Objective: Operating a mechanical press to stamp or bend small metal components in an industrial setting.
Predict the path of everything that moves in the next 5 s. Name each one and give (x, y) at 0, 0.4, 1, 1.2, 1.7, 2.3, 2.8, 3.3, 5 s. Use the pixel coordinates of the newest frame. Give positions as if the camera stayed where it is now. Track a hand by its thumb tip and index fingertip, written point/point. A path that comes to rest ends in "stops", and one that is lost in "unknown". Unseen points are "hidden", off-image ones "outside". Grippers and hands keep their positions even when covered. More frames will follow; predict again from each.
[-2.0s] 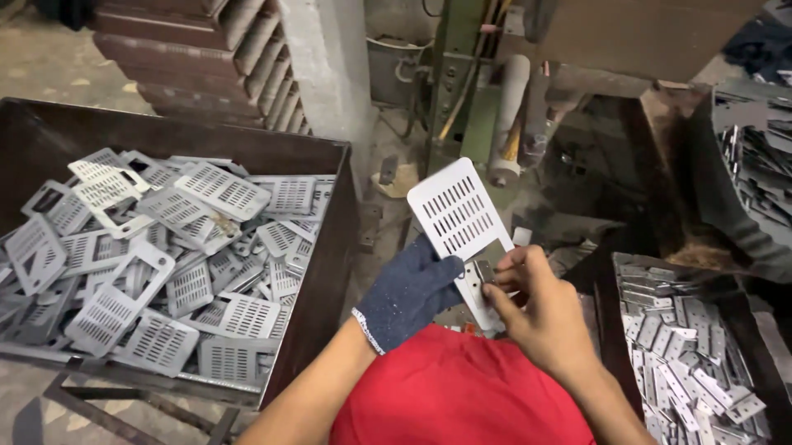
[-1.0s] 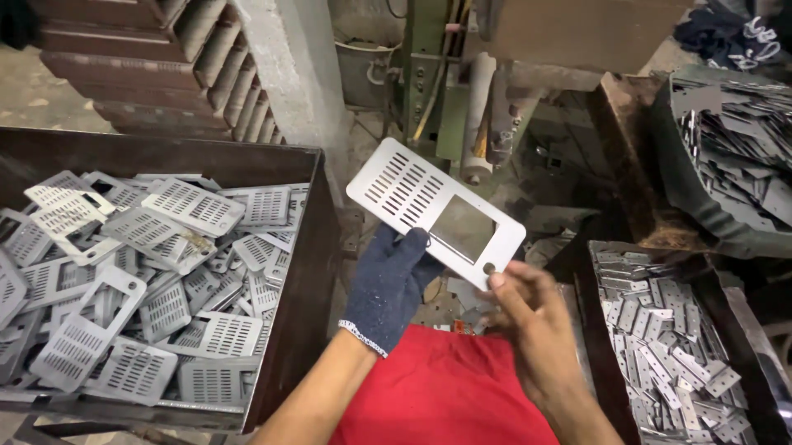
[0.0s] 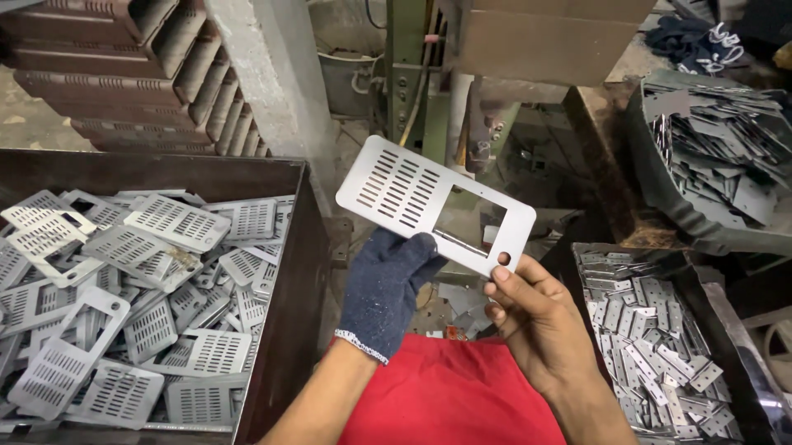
vented metal panel with window: (436, 205) (442, 192) (456, 118) (458, 121) (451, 124) (461, 132) (460, 125) (426, 121) hidden
small metal hinge: (460, 244) (468, 226) (487, 139) (486, 140) hidden hidden hidden hidden hidden
left hand: (422, 241)/(422, 221) (427, 226)/(427, 205) (448, 135)/(452, 125) (448, 135)/(450, 122) (436, 134)/(443, 132) (425, 128)/(433, 135) (416, 123)/(418, 128) (388, 125)/(393, 126) unknown
right hand: (502, 271)/(498, 262) (514, 255)/(508, 246) (532, 154)/(534, 153) (530, 155)/(532, 155) (528, 155)/(527, 157) (546, 158)/(544, 160) (539, 161)/(535, 162) (559, 170)/(555, 174) (595, 242)/(586, 238)

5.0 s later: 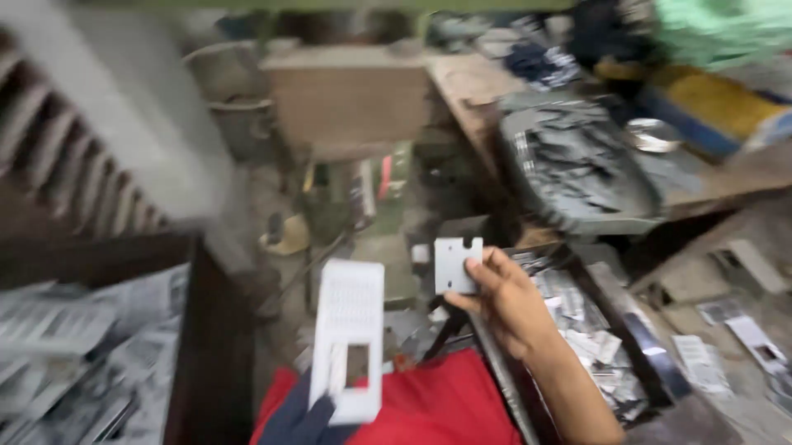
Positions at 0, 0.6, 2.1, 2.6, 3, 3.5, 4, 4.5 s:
vented metal panel with window: hidden (373, 279) (378, 285) (382, 283) (384, 281) (384, 247) (355, 192) (351, 197)
small metal hinge: hidden (350, 309) (353, 310) (354, 305) (356, 302) (355, 264) (332, 208) (328, 207)
small notched metal cover plate: (458, 265) (381, 310) (378, 316) (380, 312) (381, 312) (384, 273) (361, 210) (360, 210)
right hand: (472, 258)/(465, 256) (393, 311)/(400, 302) (410, 294)/(409, 280) (413, 294)/(413, 280) (416, 292)/(414, 278) (424, 249)/(418, 238) (396, 187)/(389, 184) (392, 185)/(384, 182)

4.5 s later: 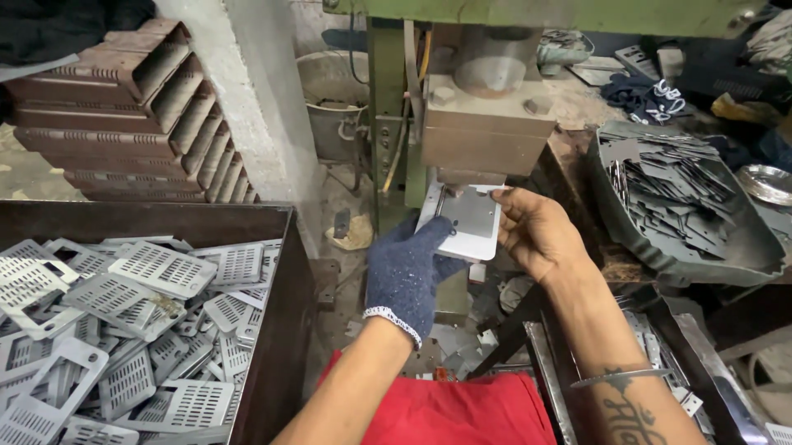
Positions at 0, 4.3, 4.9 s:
left hand: (441, 222)/(448, 214) (154, 326)/(196, 328) (156, 320)/(194, 321)

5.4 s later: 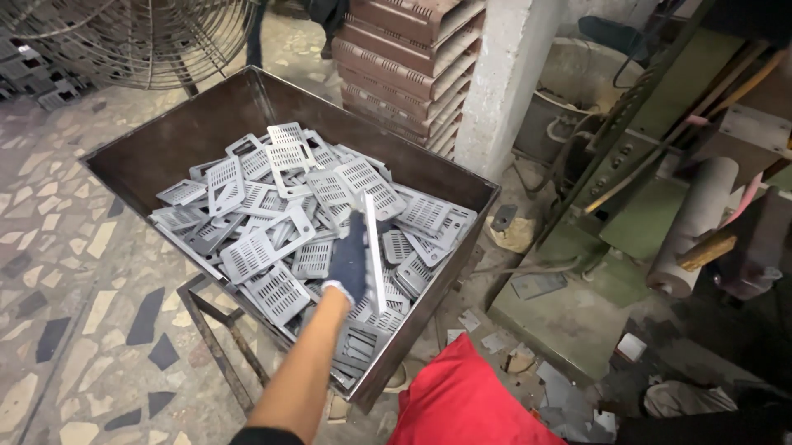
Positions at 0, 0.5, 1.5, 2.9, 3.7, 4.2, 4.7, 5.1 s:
vented metal panel with window: (374, 253) (594, 367) (678, 365) (637, 320) (661, 333) (666, 328) (668, 316) (666, 321)
small metal hinge: hidden (611, 347) (727, 394) (681, 353) (698, 378) (704, 373) (707, 360) (705, 364)
left hand: (354, 214)/(385, 225) (591, 334)/(614, 316) (584, 298)/(595, 302) (668, 350)/(665, 341) (661, 358)/(656, 329) (653, 345)/(652, 334) (658, 335)/(650, 318) (655, 342)/(651, 329)
right hand: (647, 422)/(644, 411) (629, 382)/(634, 359) (769, 430)/(752, 424) (714, 423)/(701, 414) (750, 432)/(740, 419) (766, 431)/(754, 414) (772, 420)/(757, 400) (771, 422)/(751, 398)

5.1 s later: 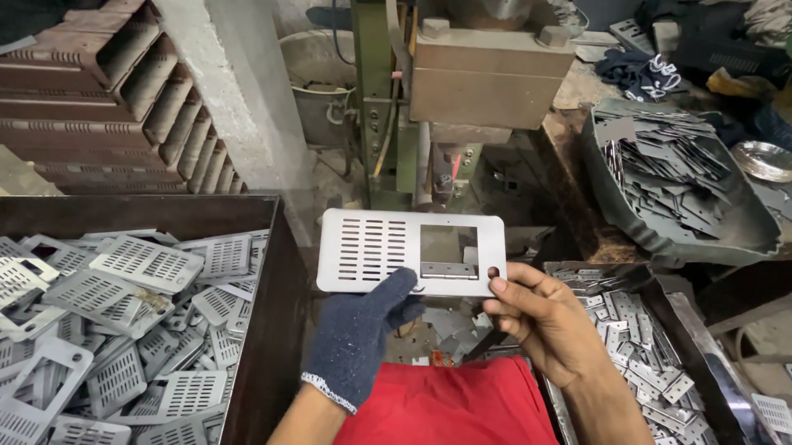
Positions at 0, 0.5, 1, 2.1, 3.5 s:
vented metal panel with window: (412, 252) (415, 258) (416, 188) (412, 164) (387, 164)
small metal hinge: (448, 269) (451, 274) (451, 205) hidden (412, 172)
left hand: (403, 277)/(404, 266) (407, 282)/(406, 270) (408, 204)/(409, 199) (352, 177)/(358, 175) (326, 191)/(326, 177)
right hand: (501, 283)/(490, 272) (503, 285)/(491, 274) (508, 212)/(502, 210) (499, 173)/(495, 173) (481, 180)/(480, 188)

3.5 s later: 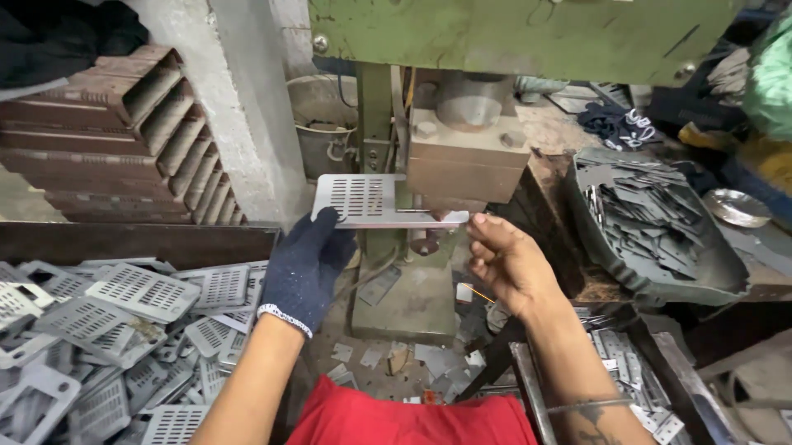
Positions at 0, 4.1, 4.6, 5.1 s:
vented metal panel with window: (394, 203) (407, 338) (466, 312) (470, 316)
small metal hinge: (417, 210) (396, 364) (447, 331) (446, 333)
small notched metal cover plate: hidden (563, 276) (475, 344) (471, 347)
left hand: (336, 227)/(337, 214) (390, 413)/(398, 396) (429, 359)/(444, 341) (440, 363)/(451, 347)
right hand: (482, 218)/(481, 225) (579, 284)/(571, 269) (501, 357)/(493, 350) (499, 348)/(496, 336)

